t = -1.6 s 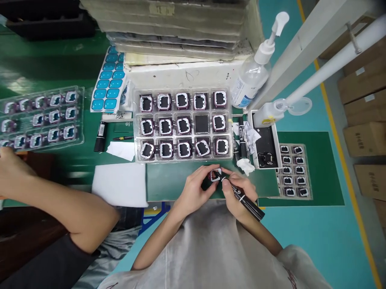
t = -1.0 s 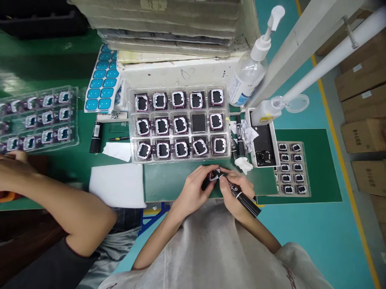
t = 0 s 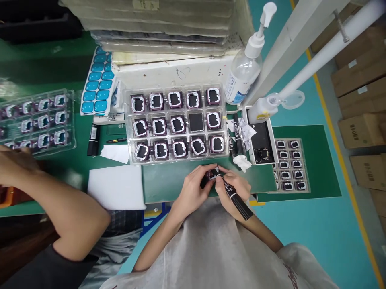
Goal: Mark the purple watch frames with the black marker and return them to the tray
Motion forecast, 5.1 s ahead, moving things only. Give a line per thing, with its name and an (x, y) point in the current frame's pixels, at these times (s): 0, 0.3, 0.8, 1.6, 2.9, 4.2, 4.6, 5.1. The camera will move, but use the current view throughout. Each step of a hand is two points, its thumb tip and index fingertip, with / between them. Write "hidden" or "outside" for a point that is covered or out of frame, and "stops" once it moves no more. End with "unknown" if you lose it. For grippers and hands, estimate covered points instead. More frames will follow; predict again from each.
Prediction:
black marker: (236, 199) (239, 197) (243, 199) (253, 201) (253, 199) (234, 201) (231, 202) (235, 202)
purple watch frame: (213, 173) (212, 173) (212, 171) (212, 172) (196, 122) stops
purple watch frame: (213, 120) (213, 120) (213, 120) (213, 120) (205, 172) (211, 175) stops
left hand: (211, 178)/(218, 166) (211, 179)/(217, 165) (215, 179)/(215, 163) (215, 179)/(214, 162) (214, 181)/(207, 160) (211, 179)/(214, 167) stops
right hand: (219, 176)/(220, 184) (219, 177)/(221, 184) (223, 180)/(225, 185) (235, 184)/(240, 186) (233, 183)/(240, 186) (215, 178)/(216, 188) stops

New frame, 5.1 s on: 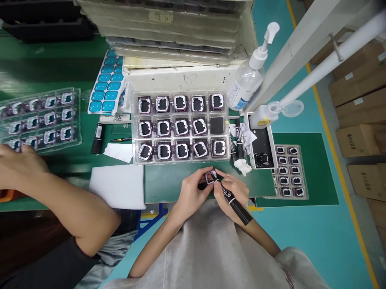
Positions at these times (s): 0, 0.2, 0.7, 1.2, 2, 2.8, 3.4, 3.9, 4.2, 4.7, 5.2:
black marker: (235, 205) (237, 204) (236, 202) (238, 203) (251, 198) (250, 199) (250, 198) (257, 199) (262, 200) (259, 197) (249, 196)
purple watch frame: (210, 177) (211, 177) (211, 177) (212, 177) (216, 128) stops
purple watch frame: (144, 105) (144, 105) (144, 105) (144, 105) (144, 105) (143, 103) (188, 154) (232, 171) (233, 172) (207, 180) (212, 175)
left hand: (213, 182)/(213, 169) (214, 183)/(213, 169) (213, 183)/(214, 169) (214, 183)/(215, 169) (217, 136)/(220, 124) (156, 111)/(147, 110) (183, 156)/(176, 166) (217, 181)/(215, 170) (228, 177)/(230, 174) (204, 178)/(211, 177) (216, 178)/(211, 169)
right hand: (216, 181)/(217, 190) (217, 182)/(219, 190) (217, 182)/(219, 190) (219, 183)/(221, 191) (234, 182)/(238, 187) (232, 181)/(237, 187) (233, 181)/(239, 186) (241, 181)/(247, 185) (249, 184)/(255, 188) (245, 181)/(250, 185) (230, 180)/(236, 184)

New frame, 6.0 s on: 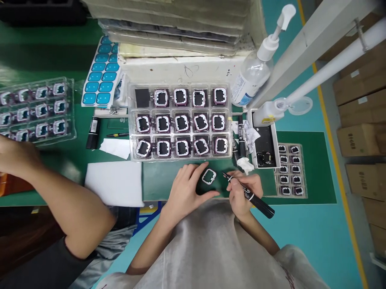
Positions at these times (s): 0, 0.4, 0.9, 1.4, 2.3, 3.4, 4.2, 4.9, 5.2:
black marker: (252, 197) (247, 197) (237, 200) (236, 200) (234, 200) (240, 201) (237, 199) (248, 207) (253, 203)
purple watch frame: (209, 177) (208, 179) (209, 177) (209, 177) (209, 178) (209, 177) (208, 177) (207, 181) (204, 187)
left hand: (217, 189)/(210, 165) (215, 183)/(212, 171) (210, 180)/(210, 172) (210, 179)/(211, 172) (210, 180)/(212, 172) (212, 180)/(210, 170) (210, 180)/(210, 170) (216, 192)/(208, 174) (214, 198)/(205, 181)
right hand: (232, 179)/(238, 183) (226, 181)/(232, 186) (215, 183)/(218, 189) (215, 182)/(218, 189) (215, 181)/(218, 191) (218, 182)/(222, 190) (216, 181)/(220, 189) (229, 191)/(234, 193) (235, 188)/(241, 190)

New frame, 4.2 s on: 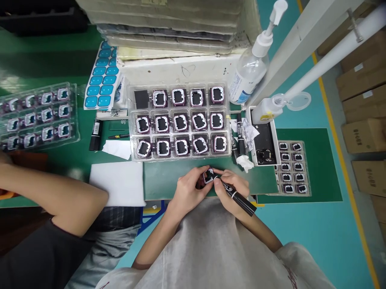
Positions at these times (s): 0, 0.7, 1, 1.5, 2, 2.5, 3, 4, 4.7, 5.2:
black marker: (236, 196) (247, 204) (252, 200) (253, 198) (251, 196) (252, 196) (252, 195) (241, 193) (236, 199) (238, 197)
purple watch frame: (208, 176) (207, 179) (203, 185) (154, 120) (147, 108) (142, 99) stops
purple watch frame: (160, 99) (160, 99) (160, 99) (160, 99) (160, 99) (160, 100) (194, 167) (210, 173) stops
left hand: (210, 178)/(210, 169) (216, 190)/(208, 172) (213, 196)/(205, 180) (163, 126)/(152, 105) (165, 101)/(160, 102) (166, 106)/(157, 109) (202, 174)/(195, 156) (211, 176)/(212, 167) stops
right hand: (216, 179)/(219, 186) (228, 189)/(234, 190) (234, 185)/(240, 187) (234, 182)/(240, 185) (231, 180)/(237, 184) (233, 180)/(238, 183) (233, 180)/(239, 182) (219, 176)/(223, 182) (216, 179)/(218, 185) (217, 178)/(219, 183)

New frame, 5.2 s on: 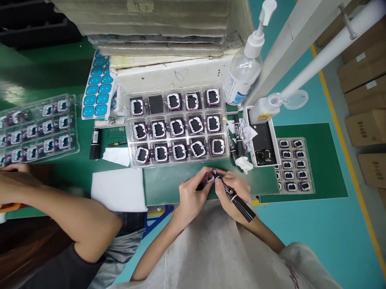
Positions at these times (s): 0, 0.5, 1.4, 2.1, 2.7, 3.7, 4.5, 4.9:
black marker: (237, 201) (237, 198) (241, 200) (242, 201) (252, 198) stops
purple watch frame: (210, 177) (210, 176) (210, 176) (210, 176) (155, 98) (155, 103) stops
purple watch frame: (174, 101) (174, 101) (174, 101) (174, 101) (174, 101) (182, 102) (186, 146) (201, 170)
left hand: (211, 179)/(213, 171) (211, 180)/(212, 171) (216, 182)/(211, 169) (215, 181)/(211, 169) (164, 108)/(154, 93) (180, 113)/(186, 99) (189, 152)/(182, 126) (210, 178)/(203, 158)
right hand: (216, 181)/(218, 187) (216, 179)/(218, 187) (220, 181)/(222, 188) (221, 184)/(224, 189) (234, 180)/(239, 185) stops

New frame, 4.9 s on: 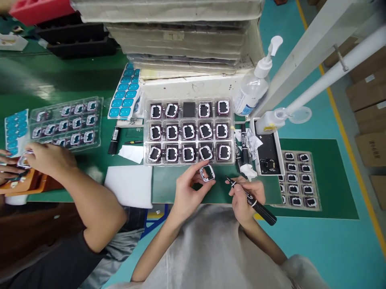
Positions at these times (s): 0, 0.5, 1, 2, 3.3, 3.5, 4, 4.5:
black marker: (255, 204) (252, 204) (252, 202) (248, 202) (237, 207) (238, 205) stops
purple watch frame: (207, 173) (212, 180) (207, 178) (209, 186) (213, 182) stops
left hand: (215, 182)/(209, 162) (217, 183)/(210, 173) (199, 173)/(194, 179) (212, 191)/(211, 180) (212, 186)/(215, 178) stops
right hand: (236, 186)/(242, 189) (233, 187)/(239, 190) (234, 185)/(240, 189) (228, 185)/(235, 189) (218, 186)/(221, 195) stops

